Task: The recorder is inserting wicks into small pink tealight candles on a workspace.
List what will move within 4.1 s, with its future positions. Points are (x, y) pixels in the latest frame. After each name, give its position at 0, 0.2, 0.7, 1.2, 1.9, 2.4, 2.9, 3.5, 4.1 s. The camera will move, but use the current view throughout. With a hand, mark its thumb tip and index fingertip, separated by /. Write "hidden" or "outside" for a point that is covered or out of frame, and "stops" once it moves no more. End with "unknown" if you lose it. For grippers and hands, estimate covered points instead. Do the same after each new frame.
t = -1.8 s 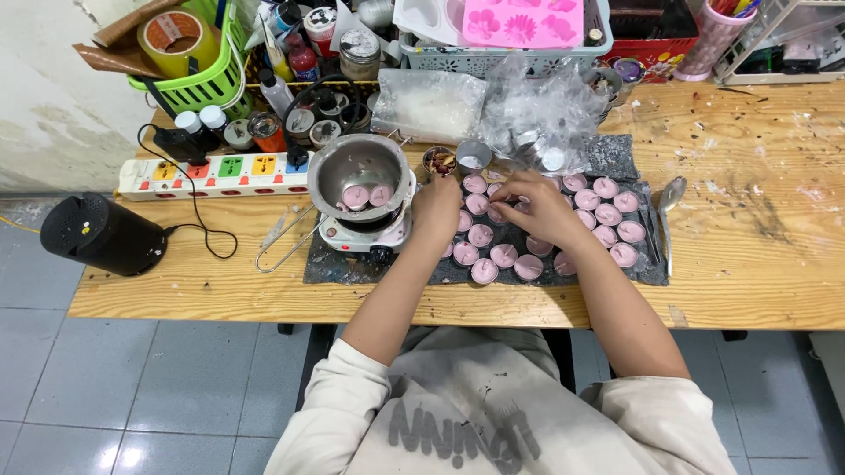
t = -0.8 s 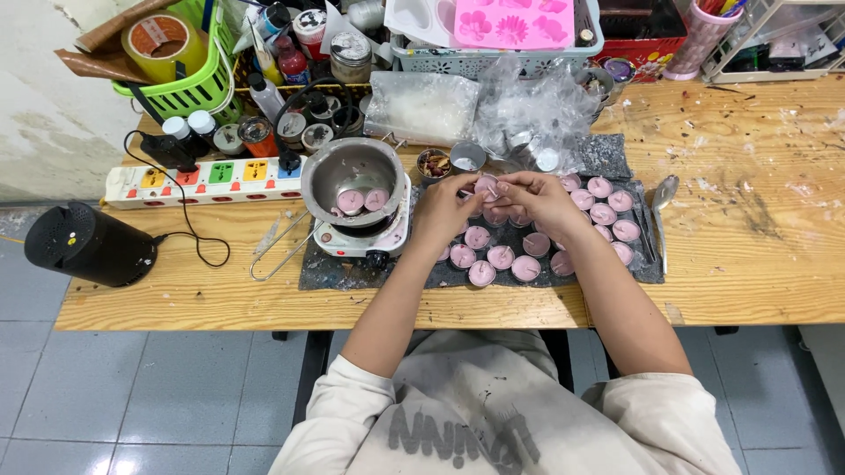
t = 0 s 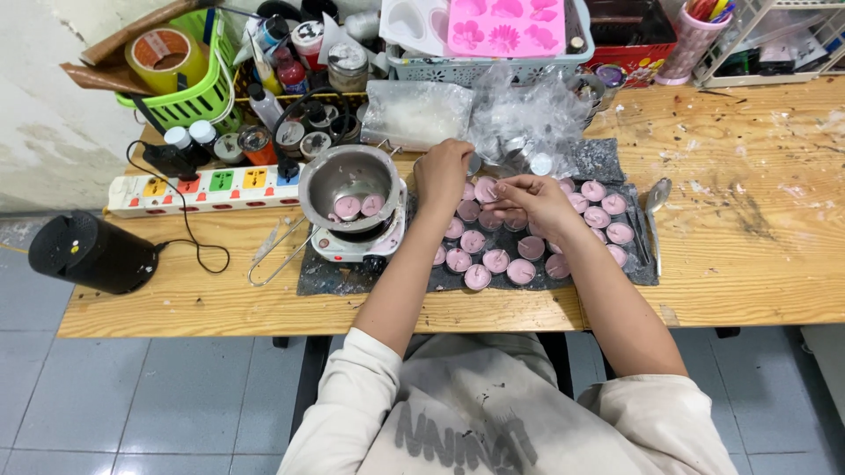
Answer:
pink tealight candle: (486, 190) (489, 188) (495, 205) (512, 193) (513, 193) (512, 194) (488, 190) (488, 196) (487, 198)
left hand: (469, 153)/(470, 149) (463, 161)/(470, 148) (490, 196)/(484, 185) (458, 205)/(450, 175) (455, 195)/(458, 189) (464, 195)/(454, 182) (482, 191)/(475, 184) stops
right hand: (501, 186)/(494, 187) (504, 183)/(494, 186) (502, 187)/(489, 189) (514, 172)/(499, 174) (513, 177)/(503, 173) (508, 182)/(500, 178) (503, 184)/(489, 177) (501, 190)/(490, 183) (496, 193)/(487, 188)

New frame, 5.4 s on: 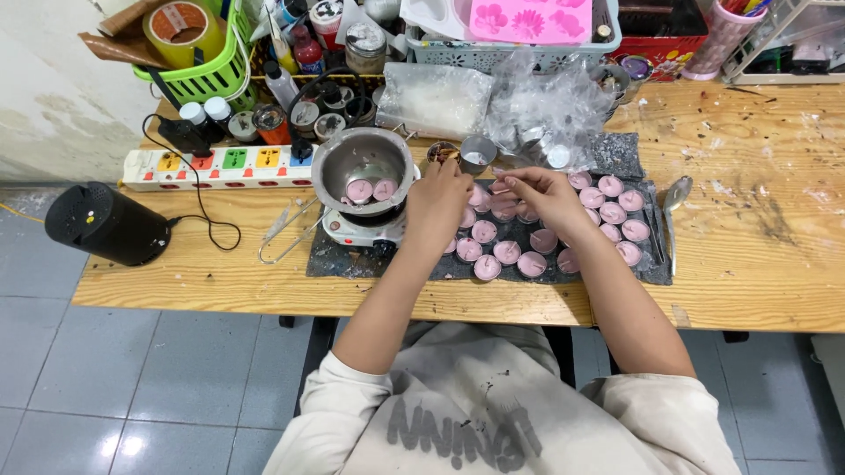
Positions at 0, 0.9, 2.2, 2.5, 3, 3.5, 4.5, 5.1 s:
left hand: (467, 197)/(464, 193) (441, 216)/(441, 215) (452, 250)/(437, 246) (459, 236)/(443, 233) (471, 256)/(466, 237) (467, 241)/(459, 235) (480, 157)/(476, 156) (476, 138)/(475, 143)
right hand: (510, 180)/(498, 173) (470, 227)/(470, 205) (474, 216)/(462, 204) (482, 202)/(471, 193) (492, 206)/(482, 195) (492, 206)/(483, 195) (475, 254)/(477, 220) (478, 255)/(476, 217)

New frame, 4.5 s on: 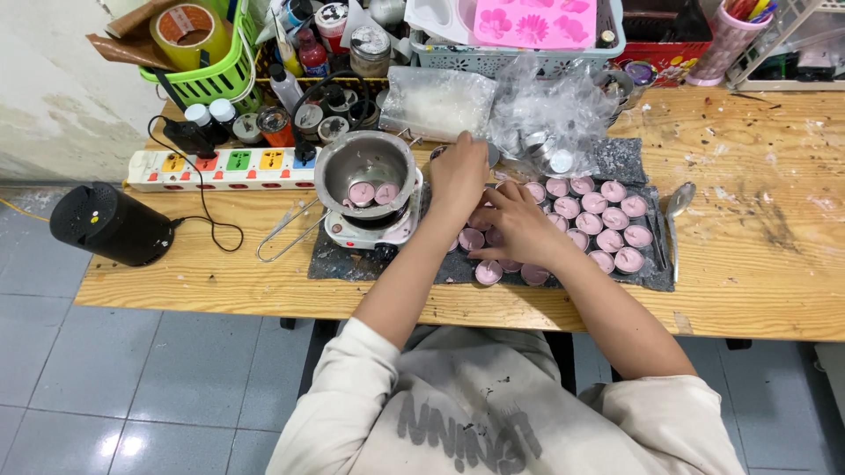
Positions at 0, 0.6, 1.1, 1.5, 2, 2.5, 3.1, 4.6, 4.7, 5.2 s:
pink tealight candle: (471, 239) (471, 239) (471, 239) (471, 239) (473, 250) (456, 266) (455, 269) hidden hidden hidden
pink tealight candle: (488, 272) (488, 272) (488, 272) (488, 272) (488, 274) (484, 253) (475, 266) stops
left hand: (482, 162)/(478, 161) (478, 143)/(477, 148) (486, 151)/(481, 150) (470, 225)/(473, 212) (473, 268)/(467, 241) (450, 283)/(450, 259) (460, 284)/(462, 252) (503, 251)/(480, 216) (499, 249)/(479, 207) (489, 225)/(483, 209)
right hand: (475, 258)/(477, 224) (478, 259)/(476, 221) (480, 259)/(466, 223) (475, 264)/(471, 223) (488, 295)/(493, 238) (488, 271)/(483, 242) (509, 249)/(514, 225) (485, 207)/(489, 188) (486, 203)/(489, 190) (515, 220)/(524, 200)

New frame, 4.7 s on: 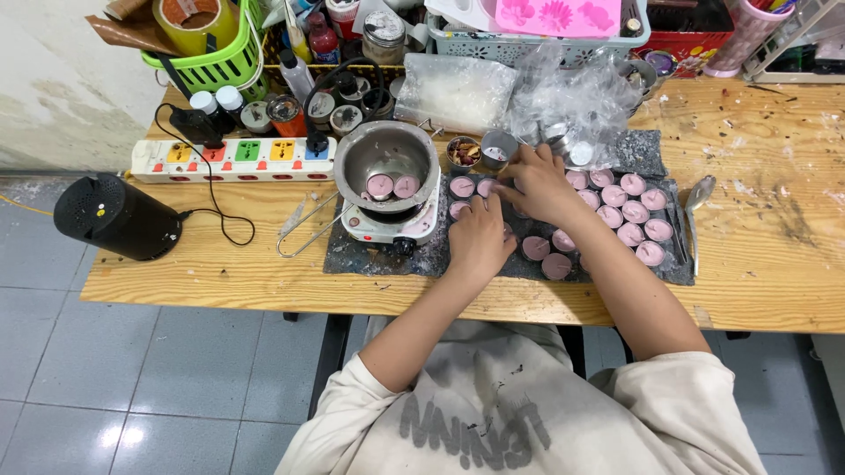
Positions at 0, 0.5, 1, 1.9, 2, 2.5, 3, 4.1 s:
pink tealight candle: (556, 265) (556, 265) (556, 265) (556, 265) (557, 269) (548, 262) (524, 265) (520, 265)
pink tealight candle: hidden (524, 206) (510, 217) (519, 214) stops
pink tealight candle: (536, 247) (536, 247) (536, 247) (536, 247) (536, 247) (523, 243) (518, 237) (514, 235)
left hand: (511, 242)/(491, 199) (501, 217)/(494, 201) (506, 222)/(505, 198) (493, 207)/(521, 182) (491, 213)/(521, 187) (507, 261)/(527, 219) (508, 256)/(521, 225) (507, 171)/(506, 173)
right hand: (497, 195)/(500, 182) (528, 212)/(537, 192) (530, 229)/(538, 207) (572, 291)/(564, 247) (570, 292)/(556, 252) (546, 283)/(543, 254) (532, 286)/(533, 254) (519, 205)/(517, 169)

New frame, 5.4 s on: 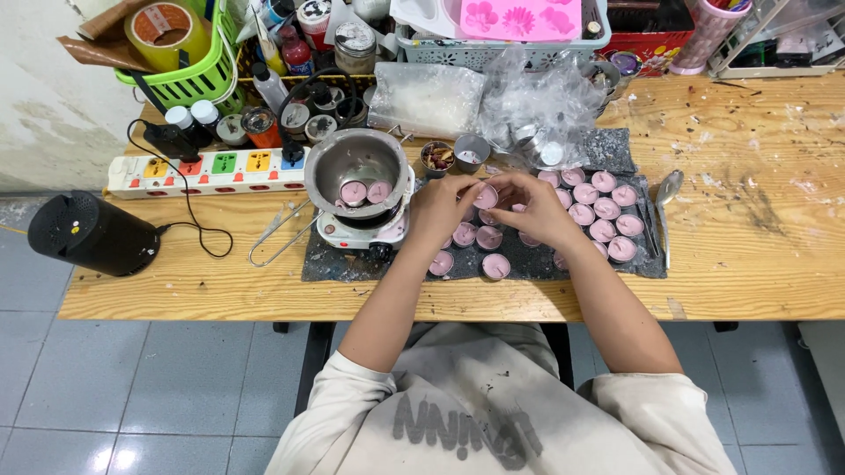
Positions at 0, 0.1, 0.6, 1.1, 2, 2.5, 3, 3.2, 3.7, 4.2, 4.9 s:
pink tealight candle: (485, 197) (485, 198) (485, 197) (488, 197) (497, 188) (498, 184) (495, 188) (495, 189) (497, 186) (496, 185) (503, 178)
left hand: (482, 189)/(478, 181) (482, 190)/(475, 186) (481, 190)/(478, 184) (481, 196)/(479, 190) (478, 144)/(485, 134) (484, 170)/(481, 163) (483, 198)/(479, 192) (487, 198)/(480, 189) (502, 193)/(495, 187) (486, 189)/(482, 188) (472, 149)/(480, 137)
right hand: (488, 214)/(488, 184) (488, 215)/(487, 186) (490, 215)/(487, 185) (489, 215)/(487, 185) (499, 206)/(498, 176) (498, 204)/(500, 174) (494, 208)/(499, 177) (494, 207)/(498, 178) (495, 204)/(499, 177) (495, 201)/(502, 175) (500, 192)/(509, 166)

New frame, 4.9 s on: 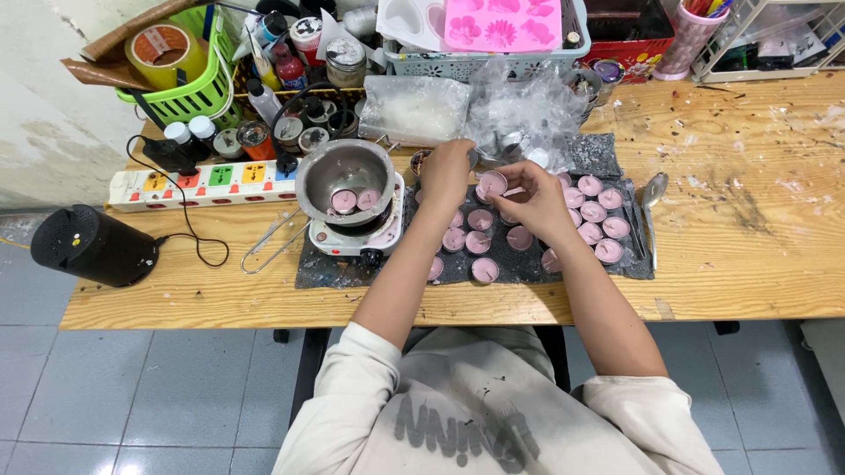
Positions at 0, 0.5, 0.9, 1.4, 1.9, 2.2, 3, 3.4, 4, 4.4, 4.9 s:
pink tealight candle: (478, 241) (478, 241) (478, 241) (478, 241) (480, 241) (482, 240) (480, 196) (478, 198) (484, 195) (494, 209) (479, 240)
pink tealight candle: (492, 183) (480, 200) (455, 264) stops
left hand: (462, 156)/(471, 144) (463, 169)/(466, 152) (447, 227)/(454, 210) (465, 282)/(468, 238) (470, 246)/(472, 229) (471, 237)/(473, 219) (480, 205)/(477, 183) (472, 196)/(471, 187) (465, 153)/(473, 146) (472, 203)/(476, 185) (480, 227)/(481, 217)
right hand: (490, 197)/(497, 171) (489, 216)/(486, 189) (470, 281)/(453, 252) (491, 284)/(488, 248) (491, 247)/(493, 236) (489, 250)/(493, 239) (490, 203)/(493, 196) (485, 205)/(488, 199) (495, 201)/(499, 197) (504, 211)/(504, 205) (495, 244)/(490, 236)

